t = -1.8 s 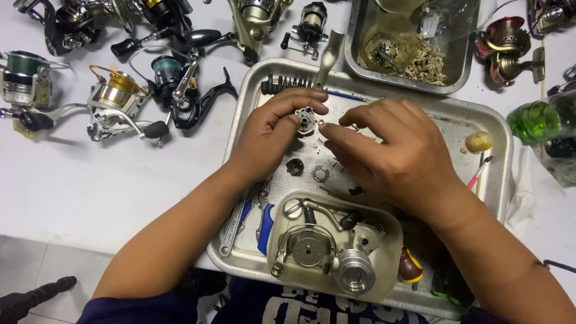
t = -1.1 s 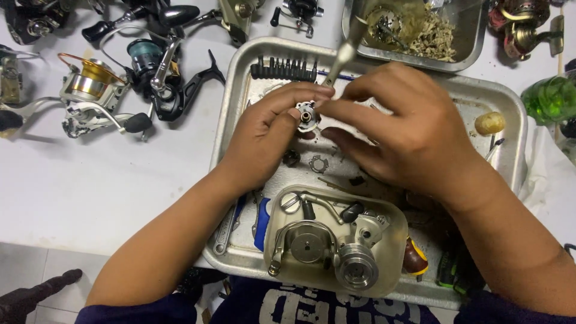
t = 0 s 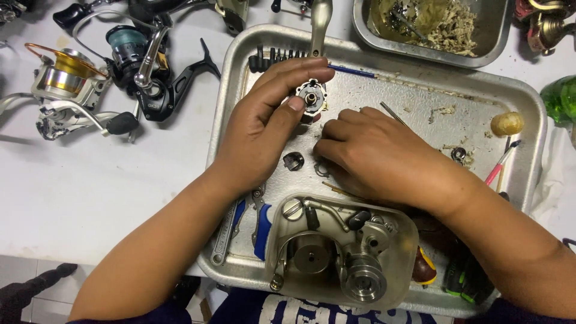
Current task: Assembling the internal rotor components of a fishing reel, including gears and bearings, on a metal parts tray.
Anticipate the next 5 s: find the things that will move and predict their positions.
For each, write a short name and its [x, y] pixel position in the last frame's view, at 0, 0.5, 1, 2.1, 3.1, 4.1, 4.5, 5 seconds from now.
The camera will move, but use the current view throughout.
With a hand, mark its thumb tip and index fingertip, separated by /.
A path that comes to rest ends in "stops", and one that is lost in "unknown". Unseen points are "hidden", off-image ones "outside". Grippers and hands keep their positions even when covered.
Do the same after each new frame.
open fishing reel body with silver foot: [311, 95] [315, 100] [327, 118] [344, 137] [340, 113] [386, 62] [359, 72] [364, 82]
small toothed metal ring: [322, 168] [350, 164] [382, 158] [412, 138] [356, 161] [349, 174] stops
thin red-handled screwdriver: hidden hidden hidden hidden hidden [461, 190] [431, 172] [422, 189]
left hand: [301, 97]/[327, 76] [305, 102]/[332, 79] [338, 148]/[351, 103] [315, 143]/[342, 103] [313, 128]/[336, 85] [351, 16]/[386, 19] [329, 53]/[356, 38] [339, 67]/[366, 53]
right hand: [327, 171]/[326, 155] [331, 177]/[337, 175] [394, 163]/[393, 152] [433, 147]/[432, 127] [374, 168]/[359, 156] [513, 137]/[512, 121] [451, 185]/[451, 185] [451, 185]/[442, 182]

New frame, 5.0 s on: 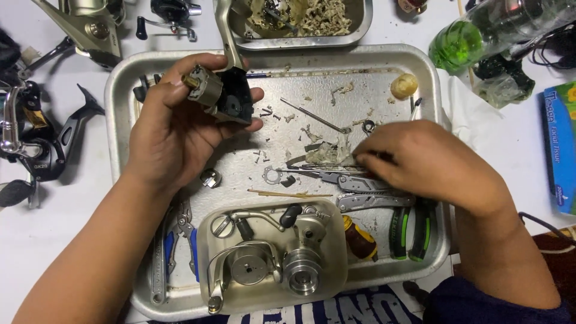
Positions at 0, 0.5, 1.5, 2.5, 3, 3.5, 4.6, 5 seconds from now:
open fishing reel body with silver foot: [225, 91] [222, 95] [245, 127] [245, 136] [248, 138] [250, 138] [246, 135] [247, 134]
thin wooden pick: hidden hidden [265, 114] [250, 129] [250, 132] stops
left hand: [187, 85]/[219, 63] [182, 85]/[221, 64] [209, 91]/[249, 98] [212, 95]/[251, 106] [216, 97]/[256, 108] [219, 101]/[259, 108] stops
right hand: [360, 161]/[355, 159] [365, 157]/[372, 154] [296, 112]/[290, 104] [276, 123]/[265, 118] [277, 127]/[267, 121] [277, 135]/[271, 124] [276, 135]/[268, 130] [270, 136]/[263, 130]

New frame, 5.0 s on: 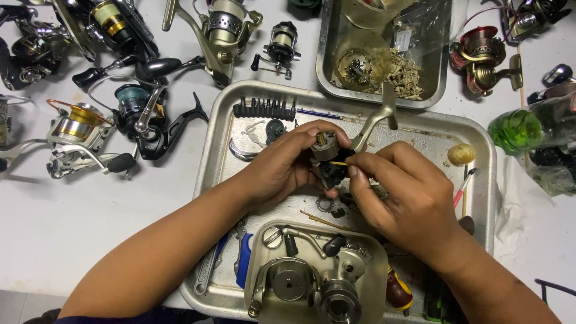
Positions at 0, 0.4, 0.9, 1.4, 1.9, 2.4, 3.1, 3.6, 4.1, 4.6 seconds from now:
right hand: [358, 167]/[352, 162] [354, 169]/[352, 164] [351, 169]/[353, 161] [364, 171]/[365, 159] [365, 162]/[359, 157] [363, 160]/[359, 158] [359, 161]/[357, 159] [355, 173]/[354, 169] [358, 174]/[358, 167] [355, 171]/[353, 170]

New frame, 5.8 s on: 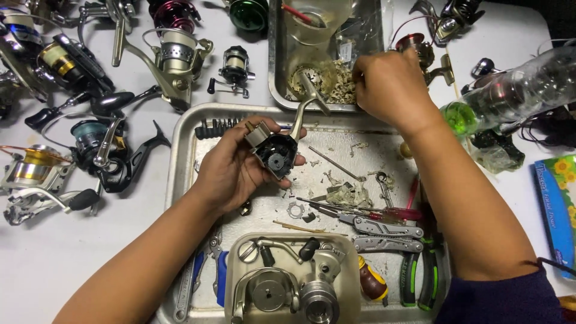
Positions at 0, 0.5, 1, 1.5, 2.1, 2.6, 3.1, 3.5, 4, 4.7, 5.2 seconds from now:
open fishing reel body with silver foot: [275, 150] [274, 152] [273, 152] [274, 155] [280, 168] [281, 171] [284, 175] [288, 181] [287, 178] [288, 179] [286, 173]
thin wooden pick: hidden hidden hidden hidden [288, 155] [281, 156] [285, 161] [289, 164] [293, 168] [293, 171] [294, 173]
left hand: [246, 124]/[276, 129] [247, 125]/[275, 130] [247, 125]/[276, 130] [250, 125]/[277, 134] [258, 134]/[288, 146] [264, 136]/[290, 148] [270, 141]/[295, 153] [277, 149]/[299, 159] [276, 148]/[298, 162] [278, 151]/[300, 162] [272, 144]/[296, 158]
right hand: [361, 84]/[354, 93] [371, 87]/[370, 95] [344, 82]/[358, 74] [377, 66]/[385, 55] [304, 163]/[302, 156] [293, 152]/[290, 150] [289, 156]/[290, 156] [306, 168]/[295, 162] [311, 162]/[302, 158] [305, 168]/[303, 160] [308, 167]/[309, 164]

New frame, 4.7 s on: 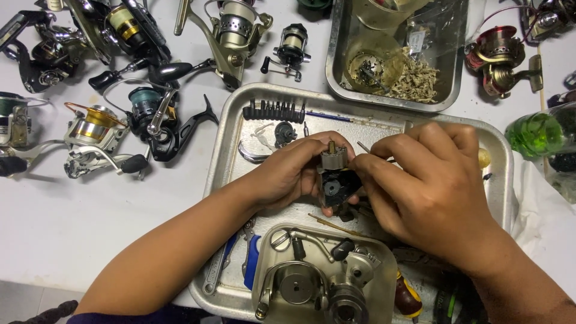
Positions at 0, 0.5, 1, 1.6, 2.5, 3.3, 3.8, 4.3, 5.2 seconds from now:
open fishing reel body with silver foot: [337, 176] [336, 169] [337, 170] [336, 168] [335, 167] [334, 167] [335, 167] [316, 130] [312, 126]
thin wooden pick: [348, 169] [348, 172] [346, 164] [348, 162] [341, 163] [338, 164] [338, 166] [443, 73] hidden
left hand: [331, 144]/[353, 160] [325, 136]/[349, 154] [325, 137]/[349, 152] [323, 132]/[346, 151] [321, 131]/[346, 148] [323, 133]/[347, 148] [323, 136]/[348, 150] [287, 106]/[314, 108] [282, 100]/[308, 104]
right hand: [361, 168]/[361, 159] [366, 167]/[368, 165] [363, 163]/[363, 157] [365, 161]/[366, 155] [356, 164]/[359, 154] [352, 159]/[356, 163] [352, 164]/[354, 163] [458, 77]/[453, 74] [425, 70]/[432, 85]

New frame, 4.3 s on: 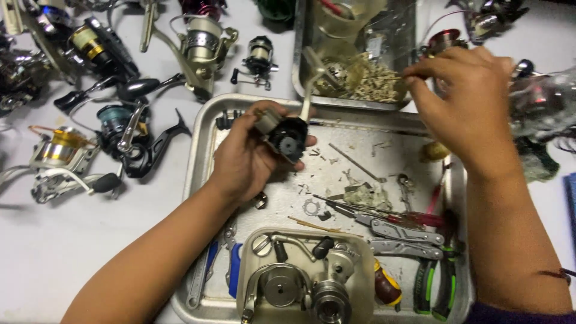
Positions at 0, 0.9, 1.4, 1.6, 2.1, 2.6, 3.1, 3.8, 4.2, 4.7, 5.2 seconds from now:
open fishing reel body with silver foot: [285, 135] [281, 131] [285, 135] [283, 135] [253, 122] [227, 148] [230, 151] [233, 151] [234, 150] [282, 139] [310, 172]
small toothed metal ring: [311, 207] [311, 207] [311, 207] [311, 207] [311, 207] [311, 207] [311, 207] [315, 196] [317, 188] [342, 178] [340, 181]
left hand: [255, 114]/[282, 114] [250, 109]/[276, 110] [261, 120]/[284, 115] [266, 123]/[297, 125] [235, 106]/[266, 107] [209, 141]/[234, 136] [214, 149]/[242, 142] [219, 149]/[245, 144] [216, 149]/[244, 138] [264, 141]/[291, 128] [301, 168]/[322, 163]
right hand: [409, 77]/[405, 75] [384, 72]/[391, 86] [381, 77]/[386, 62] [421, 76]/[410, 48] [380, 166]/[373, 153] [300, 208]/[313, 208] [310, 219]/[308, 203] [309, 213]/[315, 214] [323, 187]/[320, 182] [355, 187]/[347, 164] [351, 187]/[340, 168]

